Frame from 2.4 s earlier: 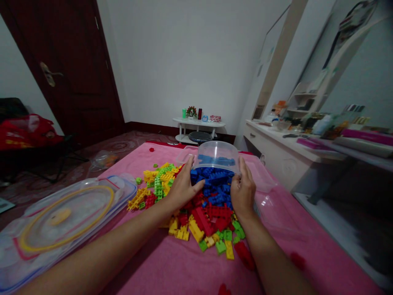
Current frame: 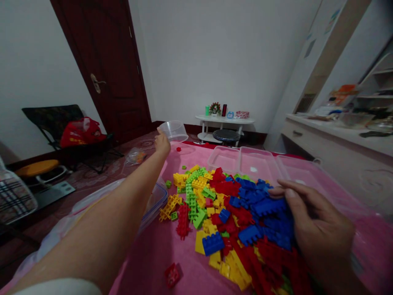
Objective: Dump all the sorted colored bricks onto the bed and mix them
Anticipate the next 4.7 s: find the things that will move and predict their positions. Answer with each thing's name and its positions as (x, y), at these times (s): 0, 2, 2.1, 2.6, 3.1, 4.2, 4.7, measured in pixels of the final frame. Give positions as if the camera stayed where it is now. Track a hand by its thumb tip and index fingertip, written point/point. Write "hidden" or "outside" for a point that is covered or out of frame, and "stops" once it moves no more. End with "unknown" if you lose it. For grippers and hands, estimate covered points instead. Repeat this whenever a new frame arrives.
round clear plastic container: (173, 131) (180, 148) (183, 148) (183, 148) (179, 144) (200, 153) (185, 166)
left hand: (166, 140)/(158, 128) (175, 145)/(171, 153) (175, 147)/(170, 156) (197, 174)/(193, 176) (198, 153)/(200, 143) (206, 165)/(214, 155) outside/(325, 277)
right hand: (289, 191)/(281, 181) (278, 198)/(267, 189) (278, 197)/(267, 189) (319, 180)/(306, 171) (318, 190)/(310, 180) outside outside

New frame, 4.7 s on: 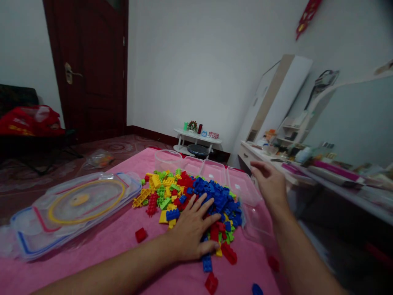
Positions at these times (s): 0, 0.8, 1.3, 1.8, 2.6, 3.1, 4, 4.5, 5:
round clear plastic container: (168, 160) (168, 160) (168, 160) (168, 160) (162, 154) (159, 157) (159, 160) stops
rectangular clear plastic container: (258, 223) (258, 223) (258, 223) (258, 223) (251, 205) (253, 205) (255, 211) stops
left hand: (221, 249)/(223, 216) (219, 248)/(222, 216) (219, 247)/(222, 215) (218, 246)/(222, 214) (167, 164)/(171, 158) (171, 166)/(172, 163) (211, 210)/(212, 188) (168, 185)/(173, 177) (199, 189)/(194, 177)
right hand: (253, 168)/(251, 163) (249, 187)/(251, 191) unknown

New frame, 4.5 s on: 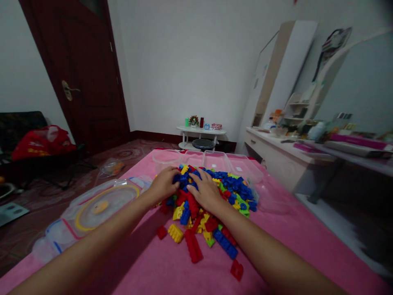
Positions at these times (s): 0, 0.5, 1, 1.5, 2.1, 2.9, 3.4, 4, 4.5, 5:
pile of colored toy bricks: (203, 203) (204, 204) (205, 206) (204, 203) (202, 211) (203, 211) (201, 213) (200, 214) (203, 216) (200, 203)
left hand: (179, 183)/(183, 174) (210, 182)/(203, 171) (191, 219)/(195, 187) (195, 232)/(190, 188) (208, 206)/(202, 172) (184, 173)/(172, 176) (191, 174)/(187, 175) (198, 167)/(201, 171) (162, 280)/(183, 211) (203, 223)/(205, 184)
right hand: (189, 187)/(191, 175) (221, 178)/(224, 171) (213, 204)/(213, 184) (231, 200)/(232, 191) (205, 177)/(204, 174) (219, 171)/(229, 176) (213, 175)/(215, 176) (208, 169)/(203, 168) (241, 285)/(236, 219) (210, 208)/(216, 183)

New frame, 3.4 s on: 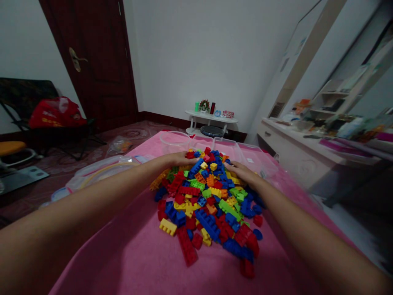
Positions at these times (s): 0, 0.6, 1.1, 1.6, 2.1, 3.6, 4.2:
pile of colored toy bricks: (208, 201) (208, 202) (211, 204) (210, 191) (204, 196) (212, 201) (208, 195)
left hand: (200, 159)/(195, 160) (210, 152)/(211, 157) (163, 263)/(189, 197) (210, 212)/(216, 171) (185, 161)/(180, 159) (218, 182)/(213, 170) (220, 175)/(217, 170)
right hand: (224, 163)/(224, 165) (221, 156)/(214, 154) (244, 279)/(247, 213) (219, 197)/(228, 172) (231, 171)/(235, 167) (224, 189)/(225, 170) (217, 154)/(214, 154)

